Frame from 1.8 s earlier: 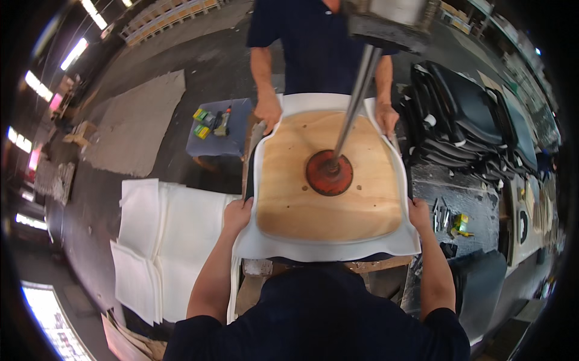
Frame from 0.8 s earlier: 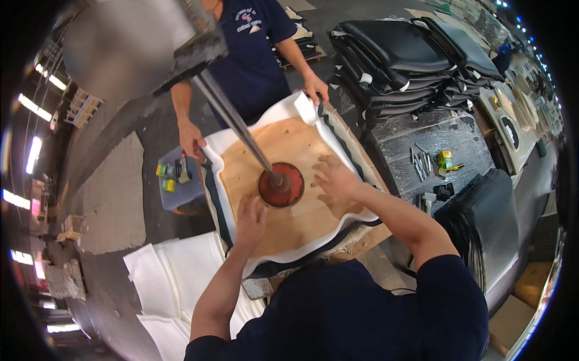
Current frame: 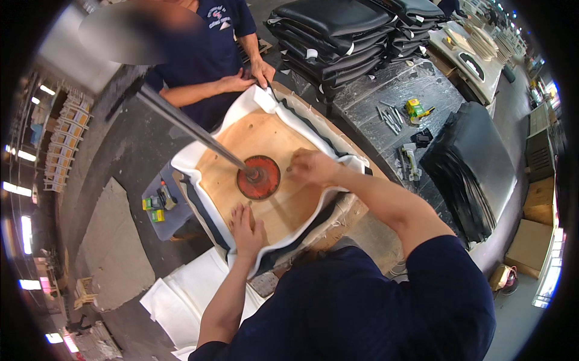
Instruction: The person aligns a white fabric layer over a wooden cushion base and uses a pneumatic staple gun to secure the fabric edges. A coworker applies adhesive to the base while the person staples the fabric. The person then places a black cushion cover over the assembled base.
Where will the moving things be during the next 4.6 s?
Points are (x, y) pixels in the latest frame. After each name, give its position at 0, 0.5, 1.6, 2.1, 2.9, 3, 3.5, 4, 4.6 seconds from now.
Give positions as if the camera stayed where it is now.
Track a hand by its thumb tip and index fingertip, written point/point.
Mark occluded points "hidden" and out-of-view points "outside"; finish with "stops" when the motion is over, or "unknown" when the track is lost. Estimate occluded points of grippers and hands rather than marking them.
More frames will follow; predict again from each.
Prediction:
wooden seat base with white padding and black cover: (264, 179) (266, 185) (266, 181) (262, 182) (282, 166) (280, 163) (276, 167) (267, 177) (263, 180)
gray pneumatic staple gun: (409, 162) (409, 162) (409, 162) (409, 162) (409, 162) (409, 162) (407, 157) (408, 203) (356, 204)
left hand: (256, 220)/(247, 209) (264, 263)/(281, 263) (254, 276)/(268, 280) (238, 271)/(244, 280) (337, 238)/(326, 222) (339, 233)/(327, 216) (328, 228)/(323, 220) (330, 208)/(322, 211) (324, 193)/(318, 197)
right hand: (295, 168)/(293, 160) (332, 213)/(332, 225) (357, 183)/(356, 204) (352, 167)/(352, 183) (414, 166)/(417, 162) (409, 168)/(416, 162) (408, 161)/(409, 151) (405, 202)/(406, 193) (357, 214)/(357, 208)

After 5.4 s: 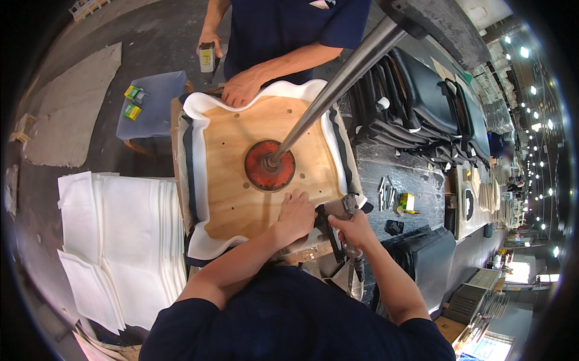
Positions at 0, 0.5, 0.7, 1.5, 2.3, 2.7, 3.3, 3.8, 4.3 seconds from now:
gray pneumatic staple gun: (341, 218) (336, 219) (336, 218) (335, 212) (340, 217) (287, 240) (282, 237) (336, 244) (335, 243)
left hand: (315, 216)/(307, 212) (315, 213)/(308, 214) (315, 213)/(309, 214) (258, 247)/(260, 239) (264, 235)/(257, 233) (267, 229)/(260, 229) (266, 228)/(260, 228) (302, 217)/(298, 208) (302, 215)/(296, 210)
right hand: (330, 219)/(335, 225) (325, 217)/(331, 224) (324, 218)/(330, 223) (321, 211)/(329, 211) (325, 218)/(333, 217) (279, 246)/(283, 245) (268, 240)/(280, 236) (323, 238)/(325, 234) (322, 239)/(325, 236)

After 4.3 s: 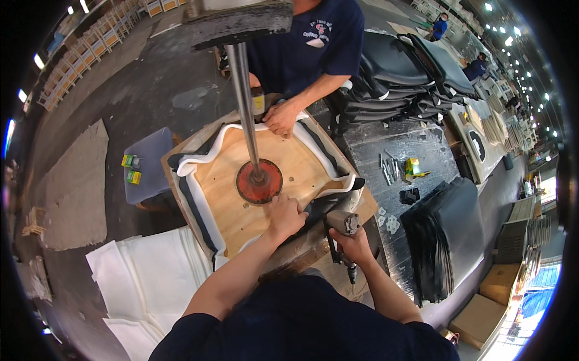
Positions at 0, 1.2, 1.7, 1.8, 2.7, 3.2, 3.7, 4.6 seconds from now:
gray pneumatic staple gun: (341, 229) (339, 231) (339, 230) (338, 230) (332, 210) (330, 209) (327, 207) (324, 213)
right hand: (329, 230)/(332, 226) (327, 233)/(333, 230) (328, 233)/(333, 228) (328, 232)/(333, 227) (325, 214)/(331, 217) (322, 215)/(339, 223) (316, 212)/(327, 210) (315, 222)/(326, 220)

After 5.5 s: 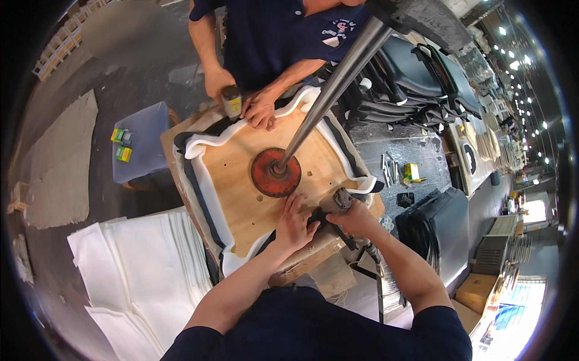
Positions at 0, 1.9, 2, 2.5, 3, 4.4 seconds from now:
gray pneumatic staple gun: (338, 208) (341, 227) (341, 226) (335, 223) (334, 228) (329, 228)
right hand: (327, 218)/(337, 213) (329, 235)/(336, 233) (329, 235)/(336, 231) (322, 229)/(329, 222) (322, 234)/(327, 232) (315, 231)/(321, 223)

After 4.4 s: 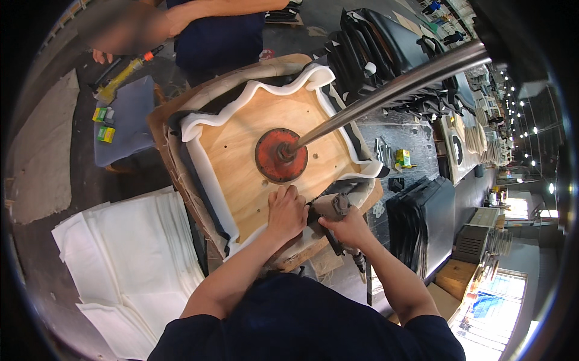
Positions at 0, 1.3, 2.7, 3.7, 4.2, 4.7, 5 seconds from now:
gray pneumatic staple gun: (332, 214) (328, 225) (325, 227) (331, 270) (328, 275) (330, 272) (337, 268)
left hand: (308, 209)/(301, 206) (302, 209)/(299, 206) (298, 208)/(296, 205) (303, 233)/(309, 217) (311, 205)/(317, 185) (321, 206)/(329, 184) (328, 195)/(338, 177)
right hand: (319, 217)/(323, 208) (315, 231)/(317, 225) (311, 232)/(315, 234) (318, 277)/(329, 258) (316, 282)/(327, 264) (319, 276)/(331, 260) (326, 271)/(337, 256)

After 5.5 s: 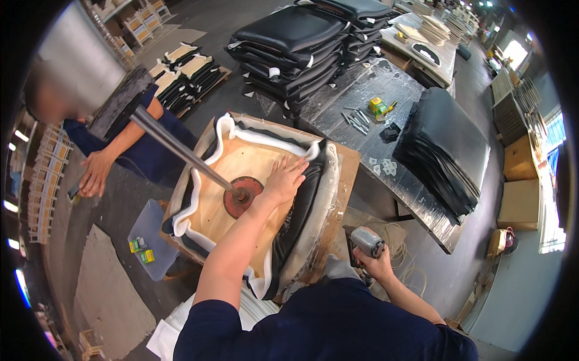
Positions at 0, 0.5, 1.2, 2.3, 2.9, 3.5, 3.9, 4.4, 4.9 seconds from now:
gray pneumatic staple gun: (365, 244) (359, 241) (353, 231) (366, 215) (371, 227) (359, 219) (331, 218) (324, 214) (321, 213)
left hand: (304, 177)/(307, 162) (309, 273)/(301, 254) (337, 248)/(351, 245) (364, 272)/(344, 240) (373, 256)/(364, 242) (305, 261)/(299, 246) (269, 261)/(268, 257) (273, 261)/(273, 259) (275, 260)/(274, 258)
right hand: (354, 251)/(360, 231) (349, 249)/(353, 230) (367, 213)/(347, 224) (389, 187)/(362, 196) (390, 214)/(367, 211) (361, 215)/(357, 218) (321, 225)/(320, 216) (312, 220)/(317, 215) (308, 219)/(313, 216)

